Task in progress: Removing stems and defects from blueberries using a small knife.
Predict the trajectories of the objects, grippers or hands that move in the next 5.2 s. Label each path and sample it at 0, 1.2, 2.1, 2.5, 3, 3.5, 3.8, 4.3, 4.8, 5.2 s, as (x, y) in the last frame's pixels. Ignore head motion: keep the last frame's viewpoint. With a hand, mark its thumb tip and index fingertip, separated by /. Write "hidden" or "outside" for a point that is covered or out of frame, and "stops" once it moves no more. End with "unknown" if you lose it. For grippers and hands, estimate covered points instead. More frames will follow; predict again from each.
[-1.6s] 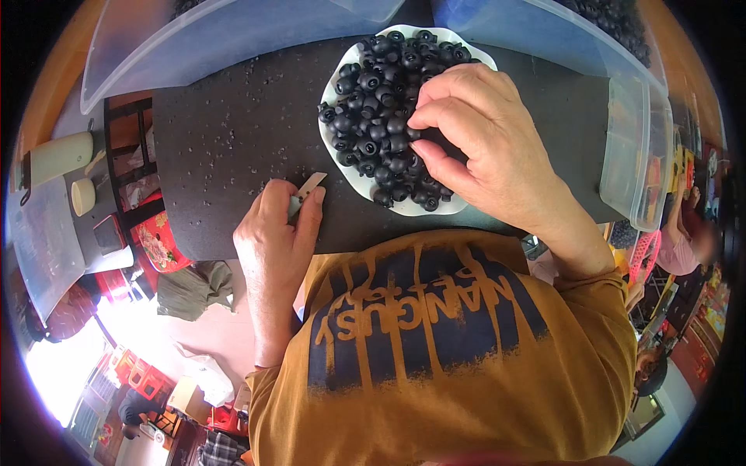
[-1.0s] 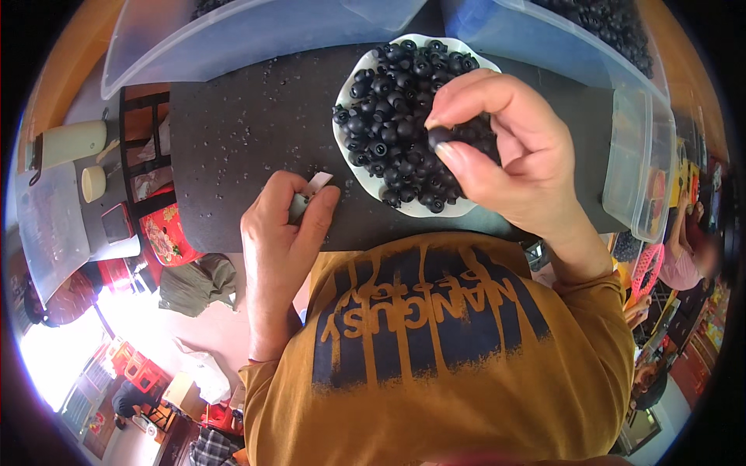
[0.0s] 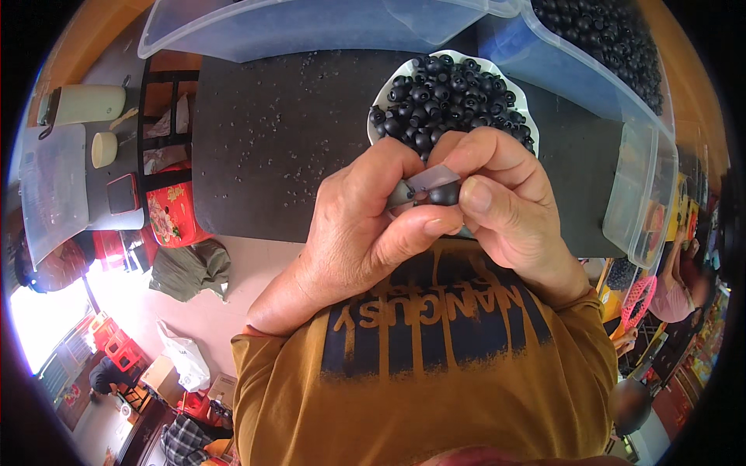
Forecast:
small knife with pale teal handle: (403, 191) (424, 201) (348, 190) (389, 203) (397, 204) (385, 209) (413, 221) (426, 210) (441, 208) (435, 213)
dark blueberry: hidden hidden hidden hidden hidden hidden (463, 206) (485, 215) (476, 213) (470, 218)
left hand: (455, 229)/(417, 187) (475, 238)/(411, 201) (371, 197)/(355, 205) (418, 215)/(390, 200) (419, 211)/(400, 193) (412, 205)/(390, 187) (473, 220)/(438, 188) (482, 257)/(437, 199) (493, 256)/(446, 198) (491, 258)/(438, 202)
right hand: (471, 191)/(439, 164) (477, 189)/(453, 189) (537, 60)/(539, 35) (501, 216)/(513, 210) (491, 216)/(508, 206) (504, 224)/(515, 210) (497, 193)/(461, 182) (509, 207)/(476, 200) (506, 198)/(480, 187) (499, 199)/(470, 199)

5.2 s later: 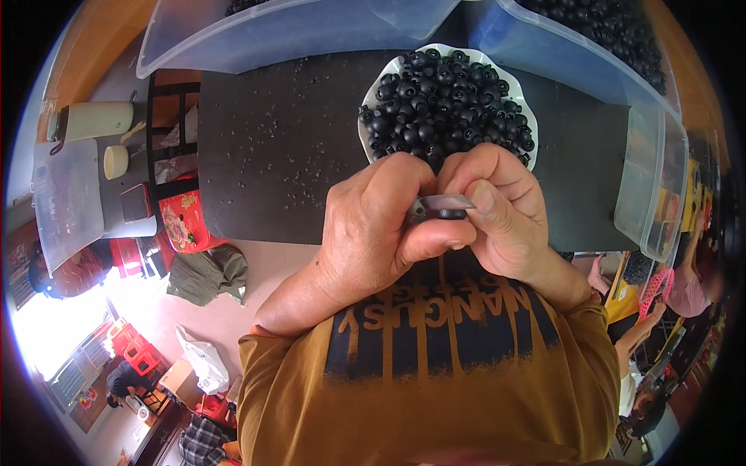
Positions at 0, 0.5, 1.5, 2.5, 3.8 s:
small knife with pale teal handle: (417, 209) (412, 209) (411, 215) (364, 196) (382, 202)
left hand: (476, 253)/(423, 198) (472, 258)/(415, 194) (458, 255)/(393, 210) (402, 198)/(366, 200) (420, 207)/(382, 202)
right hand: (480, 190)/(450, 192) (471, 193)/(445, 198) (474, 183)/(462, 195) (482, 186)/(481, 168) (489, 172)/(498, 161)

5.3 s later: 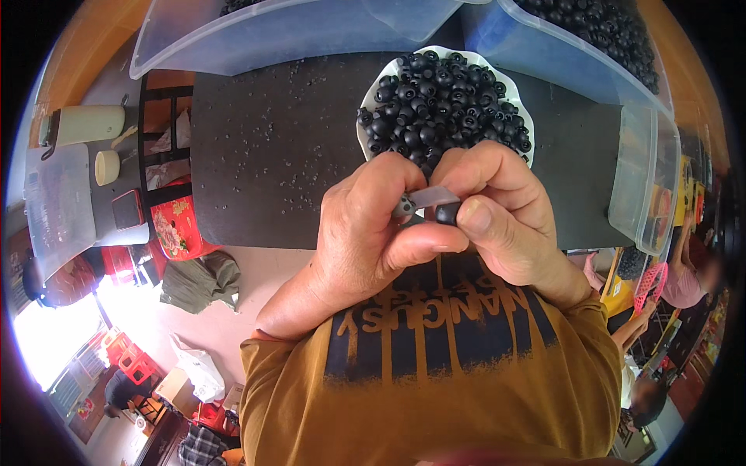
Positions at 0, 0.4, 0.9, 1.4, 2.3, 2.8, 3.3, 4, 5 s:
small knife with pale teal handle: (406, 206) (410, 203) (413, 210) (427, 216) (334, 190) (331, 180) (321, 179) (376, 171) (378, 189)
dark blueberry: hidden hidden hidden hidden hidden hidden (422, 65) (437, 162) (410, 191)
left hand: (464, 262)/(413, 200) (466, 259)/(414, 199) (470, 253)/(411, 199) (471, 256)/(411, 216) (367, 184)/(339, 195) (358, 173)/(334, 184) (344, 173)/(322, 182) (441, 197)/(390, 168) (444, 232)/(387, 177)
right hand: (467, 210)/(445, 190) (469, 195)/(452, 187) (469, 195)/(446, 194) (468, 199)/(449, 204) (549, 36)/outside (431, 71)/(431, 65) (433, 65)/(426, 54) (472, 133)/(440, 117) (441, 163)/(419, 172)

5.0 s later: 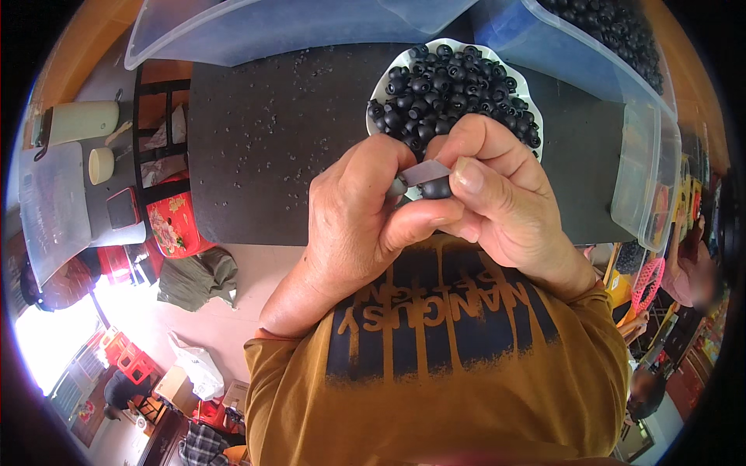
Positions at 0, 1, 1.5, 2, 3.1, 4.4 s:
small knife with pale teal handle: (397, 185) (408, 189) (365, 198) (320, 174) (299, 135) (267, 192)
dark blueberry: (436, 188) (433, 194) (452, 172) hidden hidden hidden
left hand: (469, 230)/(405, 172) (469, 220)/(400, 188) (430, 237)/(366, 196) (362, 168)/(326, 176) (319, 126)/(288, 133) (315, 147)/(295, 151)
right hand: (469, 160)/(445, 168) (466, 170)/(451, 177) (494, 150)/(468, 163) (498, 40)/(479, 14) (522, 217)/(531, 223) (516, 214)/(524, 214)

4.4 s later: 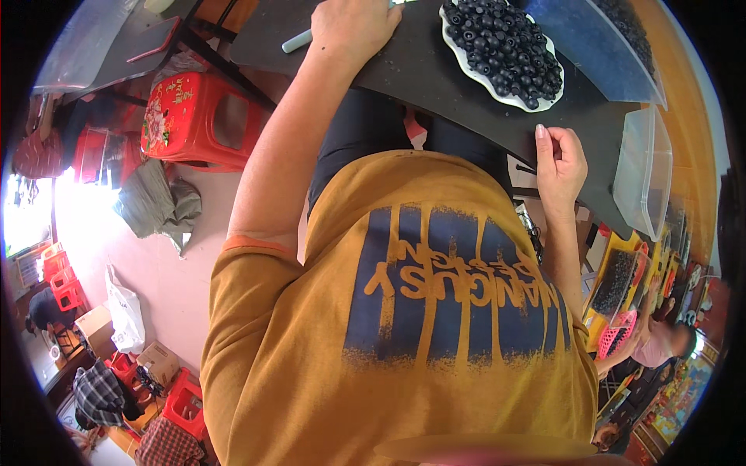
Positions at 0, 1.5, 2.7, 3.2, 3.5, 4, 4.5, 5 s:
small knife with pale teal handle: (332, 26) (374, 11) (368, 8) (367, 6) (368, 9) (369, 11) (375, 15) (376, 14)
left hand: (399, 3)/(380, 3) (399, 11)/(376, 11) (387, 8)/(364, 7) (386, 6)/(363, 7) (385, 8)/(364, 7) (386, 9)/(365, 7) (387, 14)/(372, 10) (389, 13)/(373, 9)
right hand: (542, 129)/(547, 138) (542, 132)/(550, 140) (543, 145)/(551, 149) (543, 144)/(551, 147) (546, 145)/(552, 150) (565, 110)/(571, 115) (549, 43)/(556, 43) (542, 40)/(549, 37)

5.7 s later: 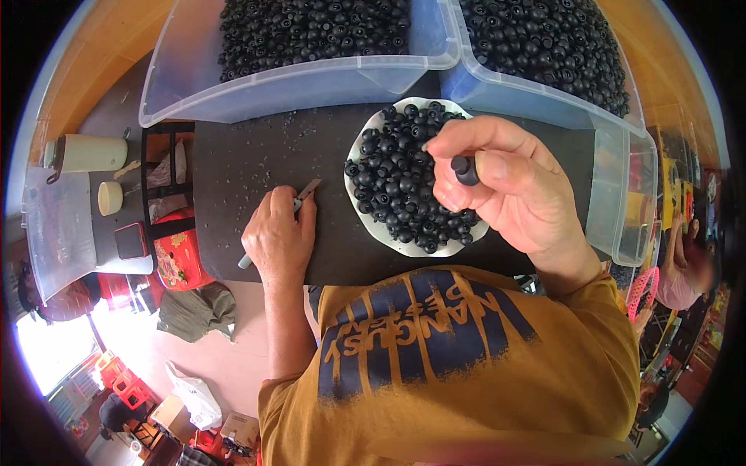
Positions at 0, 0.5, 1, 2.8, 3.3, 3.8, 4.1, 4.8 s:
small knife with pale teal handle: (295, 205) (283, 196) (397, 217) (356, 232) (388, 226) (391, 226) (393, 225) (338, 231)
dark blueberry: (465, 169) (459, 184) (454, 210) (435, 223) (427, 229) (422, 229) (422, 228) hidden
left hand: (305, 198)/(291, 200) (306, 192)/(294, 193) (473, 238)/(406, 201) (428, 267)/(354, 224) (459, 266)/(387, 218) (457, 244)/(384, 216) (454, 238)/(381, 219) (404, 264)/(335, 230)
right hand: (492, 155)/(435, 148) (489, 149)/(447, 164) (482, 166)/(458, 183) (456, 177)/(442, 209) (448, 183)/(431, 211) (442, 188)/(430, 214) (444, 181)/(429, 212) (485, 53)/(450, 18)

